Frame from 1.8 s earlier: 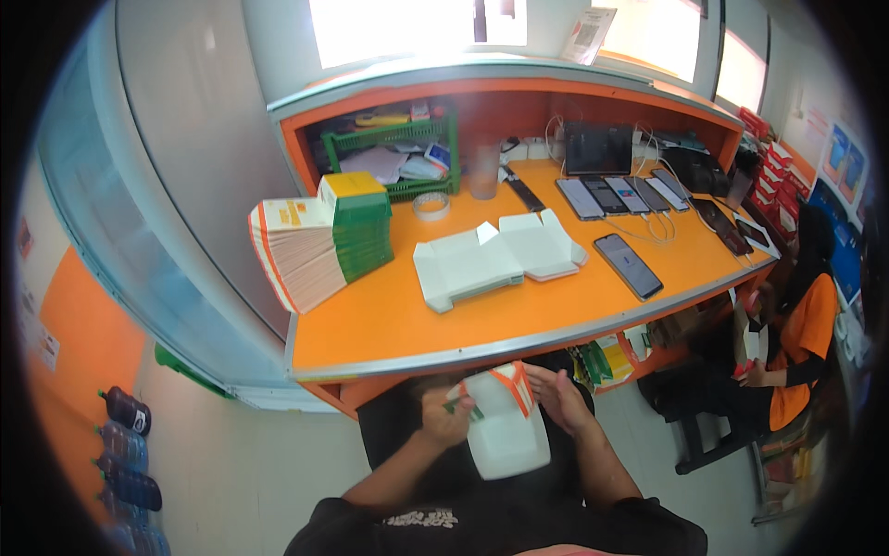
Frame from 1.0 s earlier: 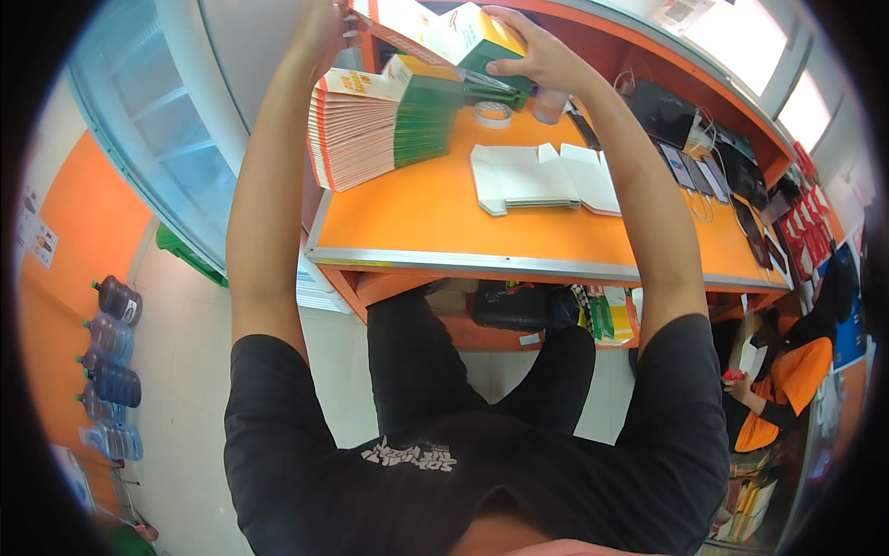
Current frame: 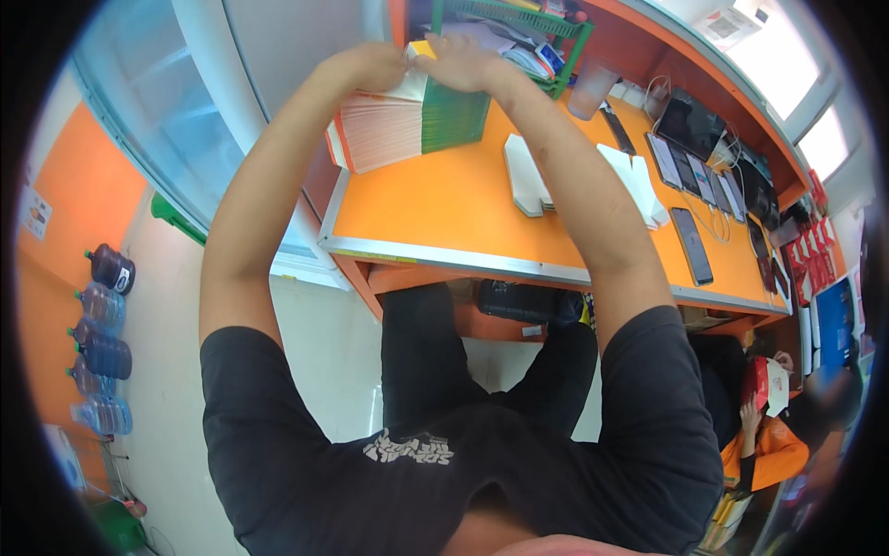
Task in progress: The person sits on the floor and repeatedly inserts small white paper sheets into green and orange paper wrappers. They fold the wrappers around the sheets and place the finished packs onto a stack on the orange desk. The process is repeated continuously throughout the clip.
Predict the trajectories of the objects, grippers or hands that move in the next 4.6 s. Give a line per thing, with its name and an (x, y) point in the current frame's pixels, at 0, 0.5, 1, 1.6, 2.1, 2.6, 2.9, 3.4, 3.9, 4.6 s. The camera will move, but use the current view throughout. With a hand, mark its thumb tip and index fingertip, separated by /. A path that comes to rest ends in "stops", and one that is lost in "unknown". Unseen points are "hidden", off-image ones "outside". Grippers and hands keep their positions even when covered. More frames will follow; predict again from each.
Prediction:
green, yellow and orange paper food box: (597, 181) (597, 181) (597, 181) (597, 181) (566, 174) (564, 169) (566, 135) (611, 99) (697, 351) (530, 358)
left hand: (407, 67)/(401, 63) (400, 75)/(396, 61) (412, 70)/(404, 59) (410, 74)/(406, 64) (384, 34)/(375, 22) (559, 197)/(522, 143) (556, 137)/(533, 94) (575, 111)/(556, 62) (699, 358)/(709, 338) (512, 342)/(507, 335)
right hand: (411, 62)/(434, 33) (400, 52)/(425, 38) (417, 47)/(444, 56) (539, 50)/(535, 54) (562, 195)/(555, 182) (558, 161)/(553, 160) (586, 120)/(580, 109) (644, 89)/(642, 72) (743, 372)/(755, 362) (536, 357)/(542, 353)

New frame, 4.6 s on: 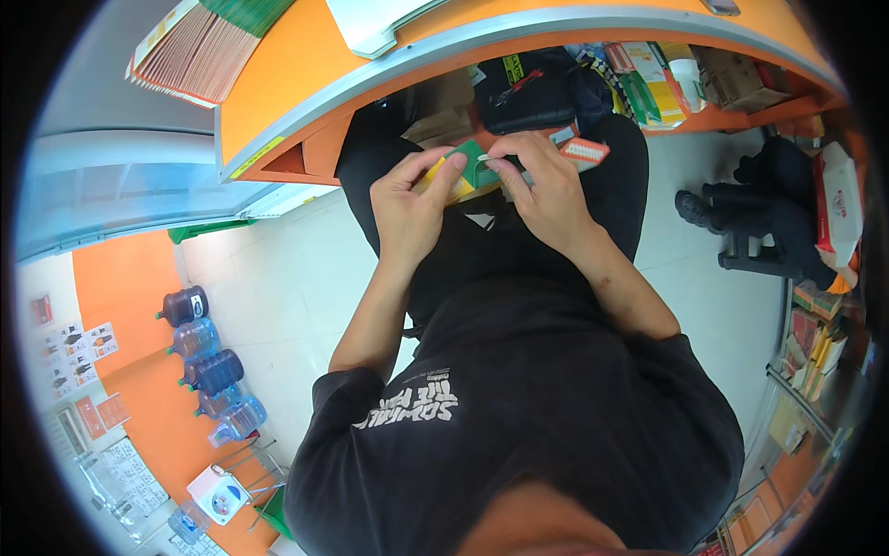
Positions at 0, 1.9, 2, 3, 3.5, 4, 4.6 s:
green, yellow and orange paper food box: (486, 170) (479, 120) (479, 120) (492, 116) (484, 139) (485, 140) (479, 175)
left hand: (457, 158)/(454, 152) (480, 137)/(477, 131) (480, 137)/(477, 131) (515, 159)/(509, 133) (504, 142)/(505, 130) (500, 145)/(500, 131) (452, 125)/(467, 122)
right hand: (495, 165)/(499, 157) (497, 131)/(497, 121) (497, 131)/(498, 121) (514, 124)/(514, 131) (512, 140)/(514, 133) (515, 144)/(515, 138) (534, 153)/(524, 108)

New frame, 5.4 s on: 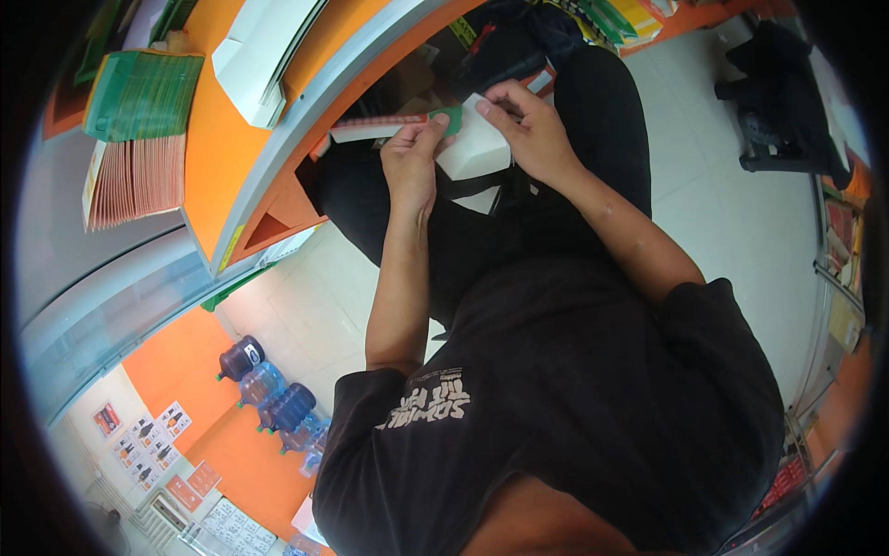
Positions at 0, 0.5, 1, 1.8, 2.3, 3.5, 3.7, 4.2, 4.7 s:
green, yellow and orange paper food box: (447, 136) (435, 147) (405, 147) (464, 146) (464, 164) (456, 165) (473, 140) (465, 171) (490, 151)
left hand: (441, 117)/(445, 117) (451, 133)/(455, 127) (463, 132)/(458, 127) (442, 126)/(436, 120) (456, 133)/(453, 120) (438, 152)/(434, 150) (447, 157)/(449, 152) (452, 164)/(462, 158) (458, 132)/(453, 116)
right hand: (478, 114)/(481, 106) (471, 132)/(468, 115) (475, 155)/(471, 136) (472, 120)/(470, 108) (471, 121)/(463, 105) (472, 164)/(468, 153) (468, 157)/(469, 150) (471, 165)/(475, 151) (479, 133)/(465, 116)

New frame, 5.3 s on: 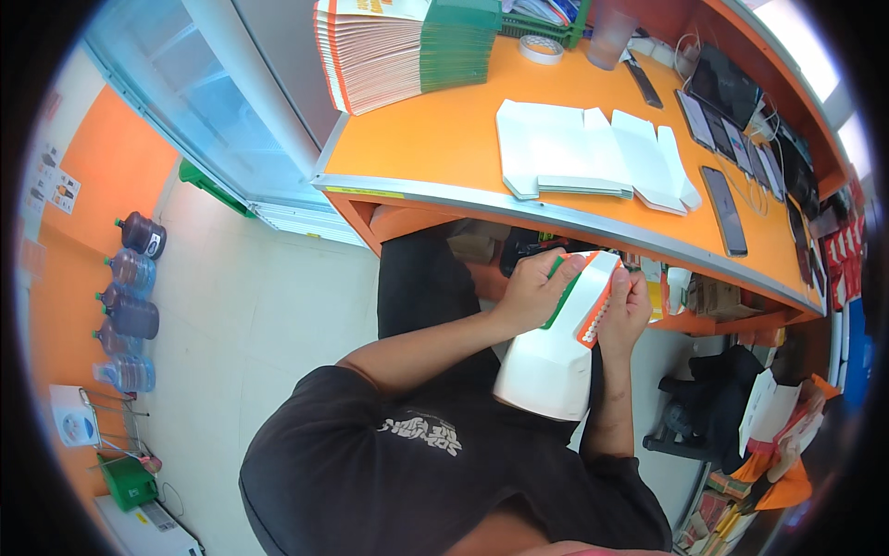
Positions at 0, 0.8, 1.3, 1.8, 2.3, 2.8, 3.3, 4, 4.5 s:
green, yellow and orange paper food box: (563, 334) (505, 39) outside (392, 12) (398, 22) (403, 23) hidden hidden hidden
green, yellow and orange paper food box: (594, 156) (594, 156) (594, 156) (594, 156) (594, 156) (594, 156) (594, 156) (593, 155) (596, 56)
left hand: (577, 260)/(577, 274) outside outside (335, 21)/(329, 22) (404, 32)/(397, 17) (418, 37)/(417, 22) (407, 33)/(399, 1) (408, 55)/(392, 7) (571, 34)/outside
right hand: (621, 272)/(613, 289) (567, 132)/(555, 26) (489, 4)/outside outside (417, 2)/outside outside outside (597, 166)/(587, 164) (642, 49)/(633, 35)

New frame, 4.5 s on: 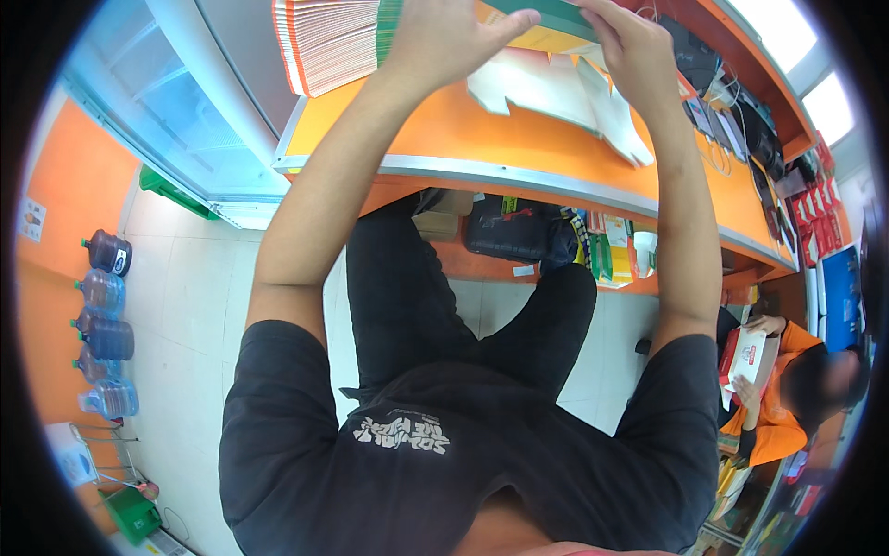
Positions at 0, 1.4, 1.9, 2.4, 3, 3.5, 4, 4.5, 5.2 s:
green, yellow and orange paper food box: (556, 28) (501, 283) (521, 292) (486, 233) (466, 292) (474, 300) (471, 289) (479, 240) (474, 246)
left hand: (531, 4)/outside (470, 238)/(464, 240) (487, 250)/(490, 247) (481, 208)/(480, 207) (490, 275)/(485, 274) (487, 280)/(485, 280) (465, 272)/(464, 268) (484, 249)/(483, 241) (494, 263)/(492, 254)
right hand: (600, 17)/(592, 4) (503, 249)/(505, 242) (504, 257)/(508, 253) (506, 222)/(504, 213) (494, 278)/(498, 270) (494, 287)/(497, 280) (509, 256)/(519, 249) (509, 260)/(514, 253) (508, 264)/(510, 253)

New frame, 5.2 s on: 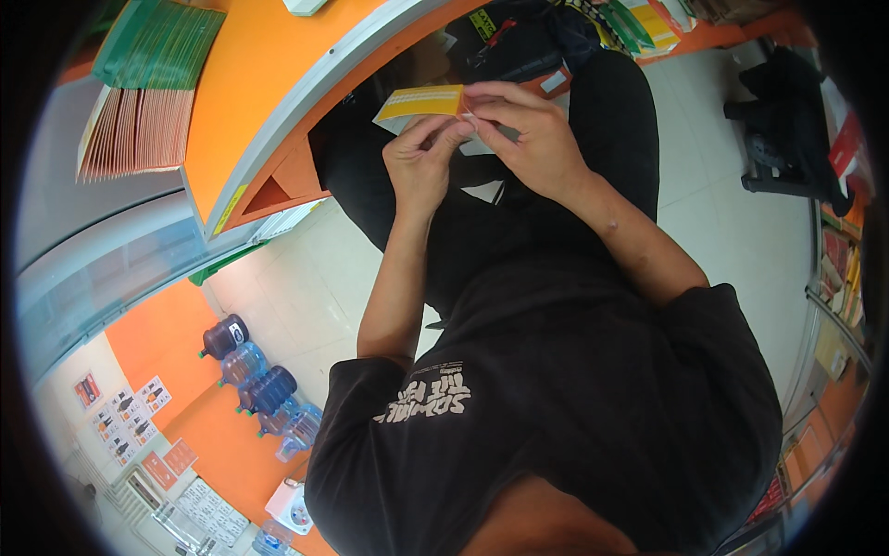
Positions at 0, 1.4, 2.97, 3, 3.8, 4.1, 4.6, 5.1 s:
green, yellow and orange paper food box: (447, 114) (481, 91) (464, 99) (463, 100) (454, 118) (454, 114) (497, 116) (481, 141)
left hand: (469, 126)/(460, 116) (480, 110)/(475, 101) (471, 105)/(469, 97) (459, 100)/(463, 94) (470, 105)/(472, 94) (486, 115)/(484, 104) (527, 156)/(523, 140) (474, 106)/(472, 107)
right hand: (477, 122)/(470, 107) (507, 86)/(502, 86) (498, 117)/(496, 80) (500, 116)/(502, 81) (500, 103)/(496, 97) (499, 109)/(494, 102) (500, 111)/(509, 87) (496, 111)/(495, 100)

